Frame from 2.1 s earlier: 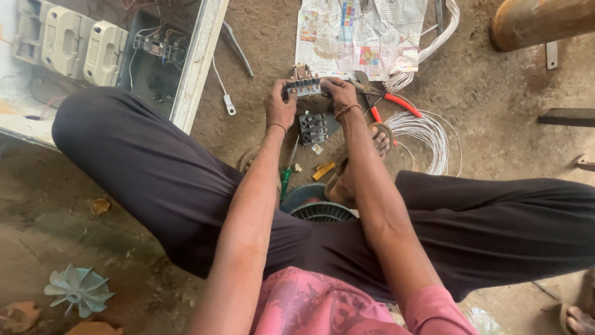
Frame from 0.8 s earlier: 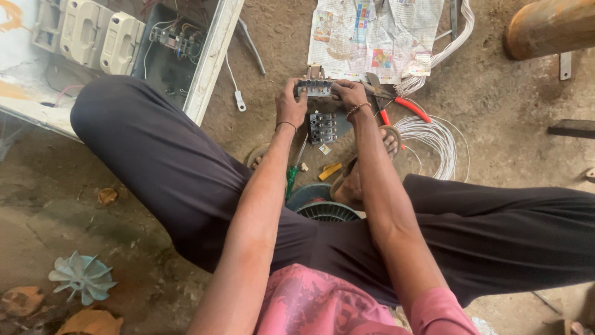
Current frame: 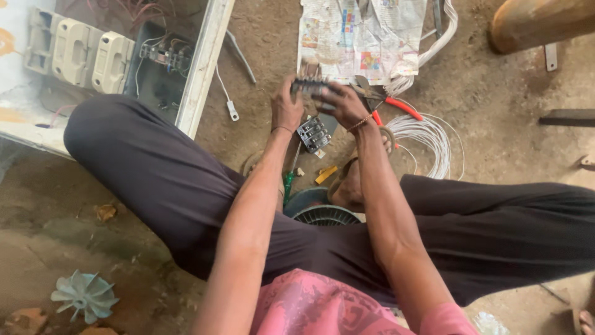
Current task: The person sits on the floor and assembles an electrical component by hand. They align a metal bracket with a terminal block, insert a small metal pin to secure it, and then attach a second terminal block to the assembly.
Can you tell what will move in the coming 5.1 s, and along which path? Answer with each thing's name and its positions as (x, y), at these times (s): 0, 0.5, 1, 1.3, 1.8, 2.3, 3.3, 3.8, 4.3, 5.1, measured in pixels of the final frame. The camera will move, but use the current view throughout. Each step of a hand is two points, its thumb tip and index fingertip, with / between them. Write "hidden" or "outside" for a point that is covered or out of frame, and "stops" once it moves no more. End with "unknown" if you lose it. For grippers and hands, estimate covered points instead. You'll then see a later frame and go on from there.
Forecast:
metal contactor assembly with coil and black contact block: (311, 81) outside (327, 20) (292, 32) (261, 21) (219, 24) outside (200, 3) (205, 12) (210, 18)
left hand: (311, 64)/(306, 42) (347, 41)/(339, 4) (303, 105)/outside (303, 30)/outside (260, 8)/outside (202, 1)/outside outside outside (218, 1)/outside (209, 8)/outside
right hand: (305, 74)/(299, 63) (403, 11)/outside (381, 40)/(342, 25) (341, 37)/(298, 6) outside (350, 92)/(345, 83) (250, 80)/(247, 83) (258, 73)/(252, 79) (280, 73)/(273, 73) (272, 57)/(273, 52)

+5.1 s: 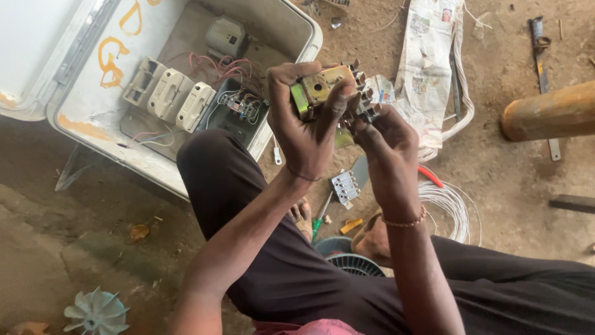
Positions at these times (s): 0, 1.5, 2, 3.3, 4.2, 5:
metal contactor assembly with coil and black contact block: (329, 93) (353, 96) (352, 98) (344, 90) (349, 91) (348, 93)
thin flat metal strip: hidden (390, 136) (402, 124) (400, 126) (398, 128) (396, 125)
left hand: (345, 90)/(316, 75) (370, 126)/(339, 65) (371, 127)/(342, 61) (366, 121)/(330, 62) (368, 123)/(331, 68) (369, 119)/(334, 67)
right hand: (361, 123)/(360, 120) (405, 123)/(398, 116) (383, 129)/(391, 108) (400, 132)/(409, 133) (395, 139)/(407, 144) (393, 139)/(405, 143)

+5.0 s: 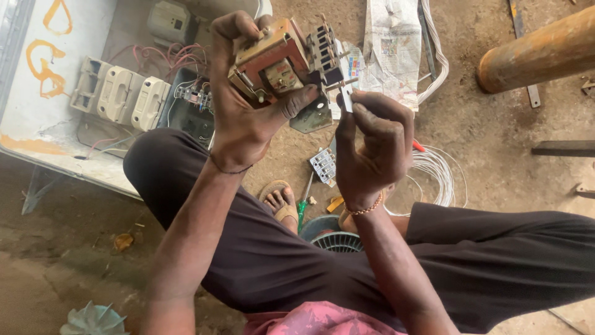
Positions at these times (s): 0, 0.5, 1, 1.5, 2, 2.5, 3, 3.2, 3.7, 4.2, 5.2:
metal contactor assembly with coil and black contact block: (281, 67) (283, 66) (289, 70) (285, 68) (287, 66) (289, 67) (291, 66) (287, 64) (289, 70) (279, 72) (292, 74)
thin flat metal strip: (345, 95) (358, 85) (357, 89) (353, 93) (352, 89) (354, 80) (360, 80) (356, 72) (356, 81) (353, 72) (367, 66)
left hand: (309, 94)/(259, 39) (314, 93)/(263, 45) (316, 96)/(268, 47) (313, 95)/(264, 40) (316, 92)/(270, 38) (318, 92)/(272, 40) (322, 90)/(273, 40) (321, 93)/(269, 42) (315, 100)/(262, 44) (306, 106)/(248, 55) (323, 103)/(265, 50)
right hand: (345, 111)/(356, 114) (363, 101)/(372, 106) (361, 106)/(372, 114) (358, 109)/(369, 120) (355, 103)/(365, 116) (357, 102)/(366, 115) (362, 91)/(377, 88) (365, 89)/(374, 79) (358, 99)/(366, 104) (349, 105)/(366, 108) (396, 88)/(394, 70)

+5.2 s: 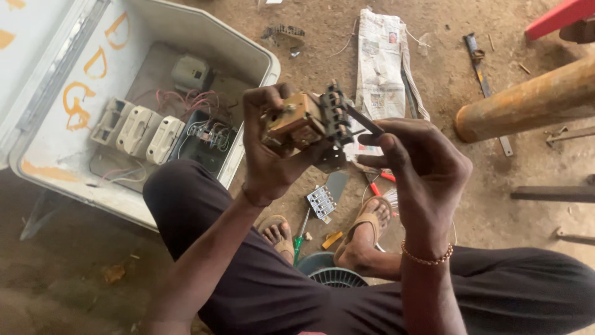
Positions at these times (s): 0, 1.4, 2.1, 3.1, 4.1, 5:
metal contactor assembly with coil and black contact block: (303, 122) (304, 124) (306, 133) (314, 136) (319, 142) (310, 135)
thin flat metal strip: (362, 118) (348, 137) (349, 151) (360, 156) (368, 162) (356, 154)
left hand: (327, 145)/(283, 104) (322, 148)/(286, 106) (319, 160)/(288, 111) (325, 166)/(297, 115) (328, 171)/(303, 122) (327, 161)/(293, 114)
right hand: (384, 135)/(383, 123) (341, 166)/(352, 133) (339, 193)/(364, 113) (340, 192)/(362, 117) (345, 197)/(370, 132) (342, 187)/(370, 115)

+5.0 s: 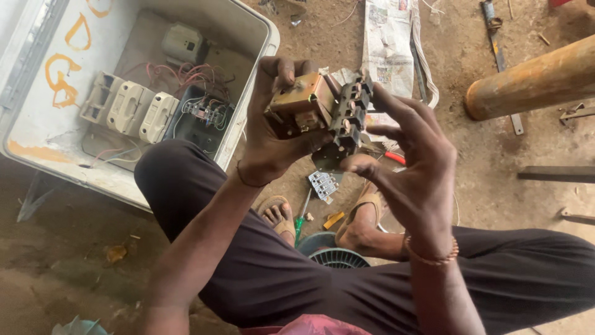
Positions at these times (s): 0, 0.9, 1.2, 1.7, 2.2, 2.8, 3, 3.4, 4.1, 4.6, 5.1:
metal contactor assembly with coil and black contact block: (312, 109) (321, 105) (326, 119) (310, 117) (304, 118) (309, 126) (307, 125) (312, 122) (324, 120) (326, 123) (330, 141)
left hand: (331, 138)/(293, 85) (331, 133)/(304, 82) (348, 135)/(318, 98) (327, 130)/(304, 98) (327, 129)/(304, 97) (322, 142)/(314, 101) (319, 141)/(311, 101) (325, 139)/(314, 99) (336, 145)/(322, 100) (341, 149)/(329, 100) (333, 160)/(336, 114)
right hand: (348, 167)/(380, 86) (345, 157)/(366, 93) (362, 142)/(339, 118) (350, 136)/(330, 119) (334, 140)/(324, 123) (329, 150)/(318, 134) (327, 150)/(319, 130) (337, 142)/(329, 123) (347, 149)/(347, 123) (349, 155)/(343, 136) (339, 169)/(330, 148)

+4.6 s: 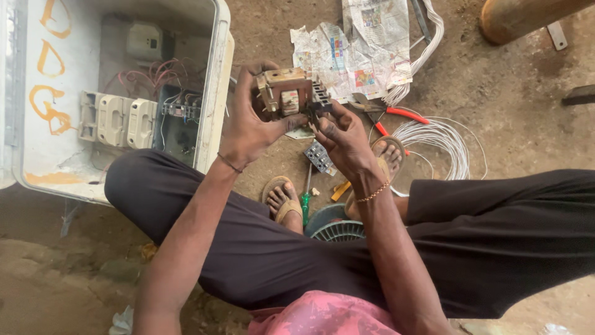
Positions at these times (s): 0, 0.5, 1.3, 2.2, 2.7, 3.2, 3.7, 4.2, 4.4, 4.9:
metal contactor assembly with coil and black contact block: (288, 95) (298, 114) (286, 109) (287, 100) (284, 100) (283, 99) (285, 103) (294, 99) (288, 100) (282, 97)
left hand: (306, 122)/(278, 69) (297, 136)/(286, 84) (286, 131)/(273, 89) (298, 125)/(274, 83) (293, 125)/(281, 81) (304, 122)/(281, 83) (283, 130)/(258, 80) (300, 124)/(283, 90) (302, 122)/(285, 88) (297, 121)/(275, 92)
right hand: (324, 124)/(319, 102) (318, 141)/(309, 118) (314, 138)/(303, 107) (313, 131)/(306, 101) (318, 129)/(314, 92) (319, 124)/(316, 95) (311, 132)/(305, 122) (315, 132)/(311, 116) (312, 131)/(307, 117) (307, 131)/(302, 112)

